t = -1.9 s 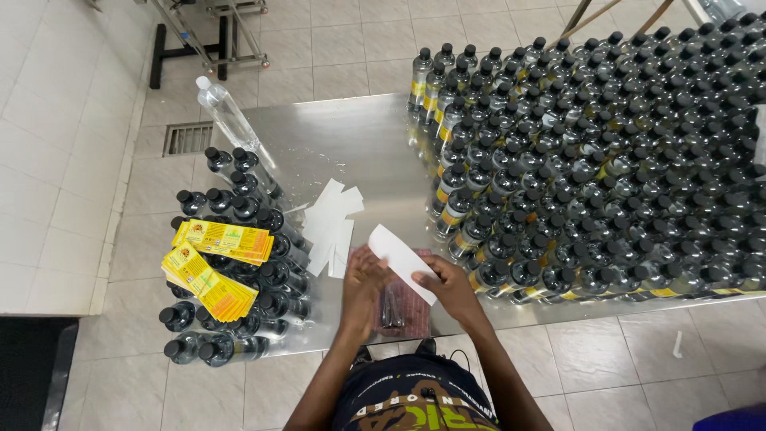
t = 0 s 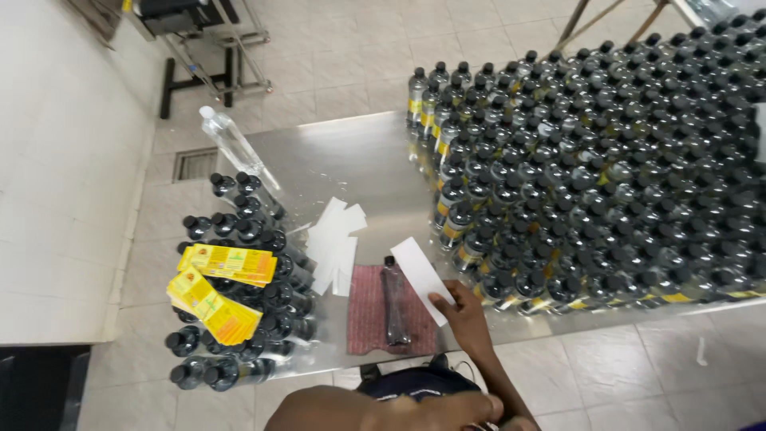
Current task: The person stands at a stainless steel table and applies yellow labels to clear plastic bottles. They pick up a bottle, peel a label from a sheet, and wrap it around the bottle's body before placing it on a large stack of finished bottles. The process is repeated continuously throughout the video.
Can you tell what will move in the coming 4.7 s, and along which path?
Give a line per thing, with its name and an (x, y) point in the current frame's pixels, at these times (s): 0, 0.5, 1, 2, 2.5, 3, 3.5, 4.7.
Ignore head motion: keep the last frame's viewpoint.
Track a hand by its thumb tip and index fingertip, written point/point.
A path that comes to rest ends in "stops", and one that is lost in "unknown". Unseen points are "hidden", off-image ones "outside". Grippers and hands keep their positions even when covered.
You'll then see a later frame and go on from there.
yellow bottle label: (423, 279) (428, 282) (434, 301) (421, 293) (422, 292) (415, 283) (399, 307) (413, 300)
right hand: (432, 294)/(432, 288) (438, 298)/(439, 294) (440, 313)/(438, 313) (423, 304)/(427, 300) (423, 303)/(426, 301) (421, 297)/(420, 292) (422, 305)/(415, 284) (404, 299)/(409, 280)

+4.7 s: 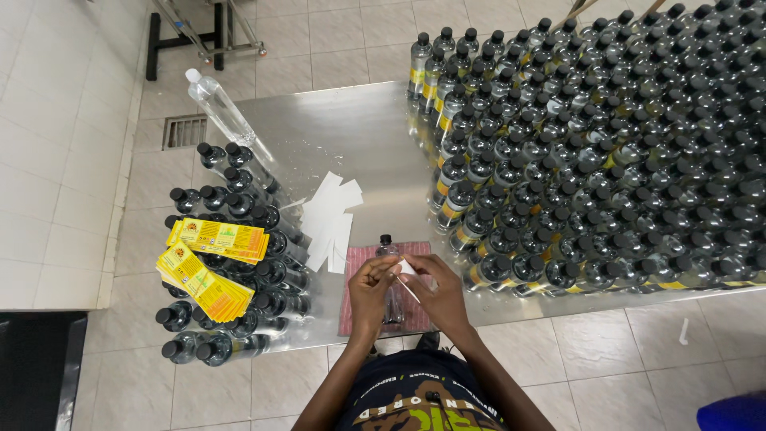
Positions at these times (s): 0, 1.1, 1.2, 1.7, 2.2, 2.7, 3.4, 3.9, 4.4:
right hand: (401, 276)/(406, 258) (400, 276)/(399, 256) (401, 275)/(399, 255) (402, 274)/(399, 254) (401, 276)/(395, 259) (410, 274)/(407, 260) (412, 265)/(411, 264) (414, 268)/(412, 263) (424, 271)/(427, 266)

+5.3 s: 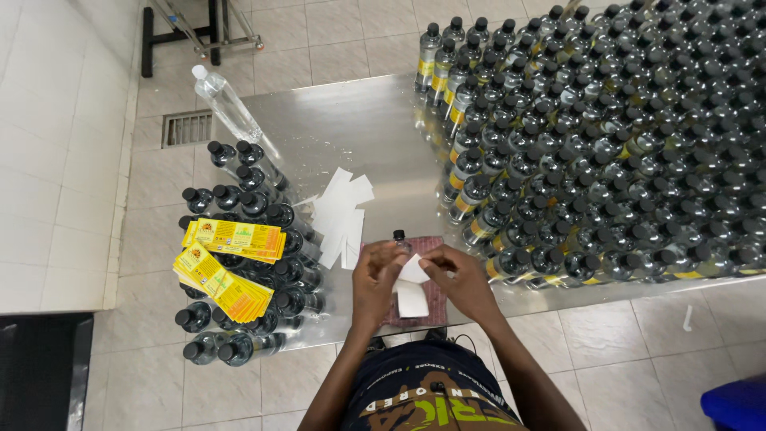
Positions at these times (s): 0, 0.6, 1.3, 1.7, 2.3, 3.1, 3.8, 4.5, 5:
yellow bottle label: (412, 283) (419, 270) (413, 277) (506, 258) (398, 254) (418, 318) (405, 274) stops
white label backing strip: (410, 299) (416, 275) (408, 277) (365, 230) (370, 160) stops
left hand: (398, 259)/(391, 242) (429, 280)/(414, 248) (407, 265)/(408, 245) (334, 237)/(328, 230) (387, 260)/(405, 265) (419, 309)/(423, 297) (389, 274)/(386, 279) stops
right hand: (423, 264)/(421, 257) (428, 263)/(427, 257) (415, 275)/(414, 270) (544, 260)/(546, 259) (415, 293)/(409, 284) (411, 295)/(410, 280) (415, 275)/(427, 268) (414, 268)/(424, 264) (413, 269)/(424, 265)

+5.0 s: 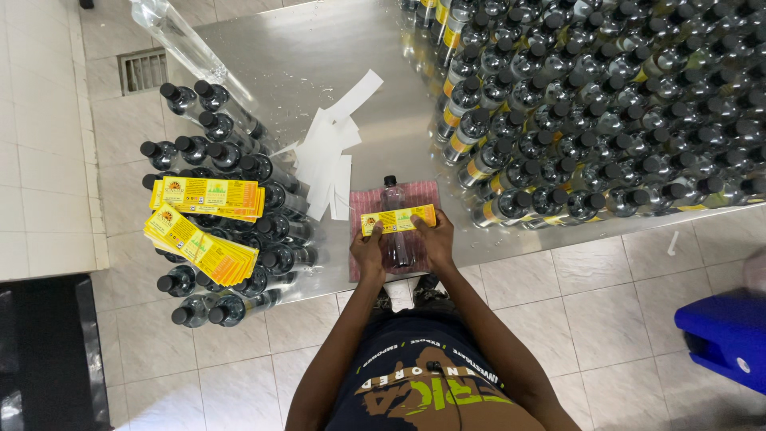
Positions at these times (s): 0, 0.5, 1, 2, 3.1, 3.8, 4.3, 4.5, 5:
clear bottle with black cap: (397, 224) (397, 224) (397, 224) (400, 231) (496, 343) (475, 290) (466, 293) (423, 285) (396, 241)
yellow bottle label: (399, 220) (398, 220) (399, 220) (392, 218) (440, 259) (433, 237) (425, 249) (391, 251) (396, 232)
left hand: (381, 222)/(378, 226) (382, 222)/(378, 226) (382, 222)/(379, 227) (385, 218)/(382, 222) (433, 192)/(429, 203) (398, 172)/(405, 182) (350, 169)/(388, 169) (351, 182)/(386, 180) (337, 186)/(374, 180)
right hand: (409, 216)/(420, 211) (410, 217)/(420, 211) (410, 217)/(420, 211) (389, 228)/(428, 208) (442, 211)/(446, 157) (411, 246)/(429, 205) (450, 260)/(422, 264) (414, 270)/(399, 276) (389, 267)/(418, 217)

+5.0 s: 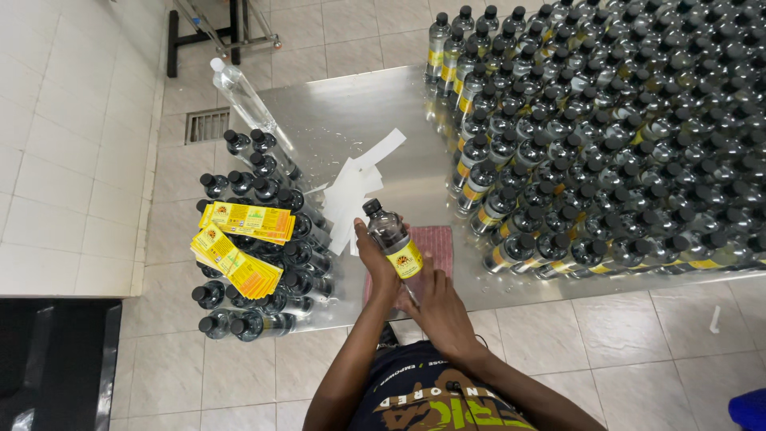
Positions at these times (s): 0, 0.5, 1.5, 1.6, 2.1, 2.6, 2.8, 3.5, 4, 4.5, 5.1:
clear bottle with black cap: (397, 250) (411, 244) (439, 87) stops
yellow bottle label: (405, 260) (414, 252) (439, 93) stops
clear bottle with black cap: (273, 153) (273, 153) (273, 153) (273, 153) (273, 153) (273, 153) (274, 152) (373, 167) (416, 273) (418, 287) (418, 287)
yellow bottle label: hidden hidden hidden hidden hidden hidden (246, 223) (257, 225) (319, 226) (401, 227) (429, 236)
left hand: (357, 221)/(391, 219) (391, 238)/(394, 228) (445, 99)/(428, 78) (445, 97)/(427, 76) (410, 234)/(398, 222) (283, 293)/(278, 278) (275, 267)/(278, 247) (279, 250)/(289, 233) (293, 219)/(290, 213) (388, 231)/(390, 227) (414, 235)/(413, 227)
right hand: (399, 300)/(428, 254) (410, 289)/(422, 258) (461, 338)/(458, 326) (458, 336)/(455, 327) (411, 273)/(408, 275) (307, 168)/(294, 140) (289, 172)/(276, 138) (371, 170)/(389, 154) (396, 270)/(412, 243) (397, 241)/(408, 213) (424, 244)/(429, 221)

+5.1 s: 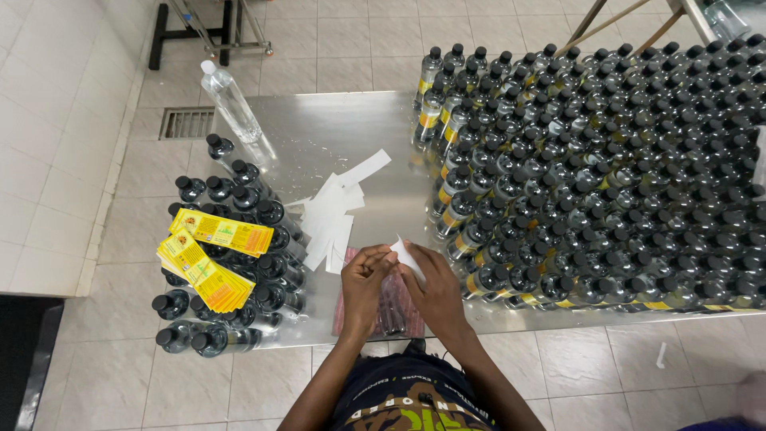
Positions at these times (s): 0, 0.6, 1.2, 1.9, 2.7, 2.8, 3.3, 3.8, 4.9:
yellow bottle label: (406, 257) (408, 262) (404, 259) (407, 279) (419, 262) (420, 261) (424, 287) (416, 271) (409, 270)
left hand: (390, 255)/(390, 246) (390, 258)/(390, 251) (378, 249)/(381, 239) (411, 258)/(408, 245) (405, 258)/(408, 252) (405, 258)/(407, 253) (412, 265)/(416, 256) (388, 261)/(395, 251) (403, 276)/(408, 253)
right hand: (400, 265)/(406, 243) (403, 269)/(408, 246) (398, 271)/(414, 244) (426, 263)/(431, 244) (410, 268)/(419, 240) (411, 268)/(421, 239) (427, 264)/(425, 254) (440, 271)/(441, 268) (421, 257)/(419, 252)

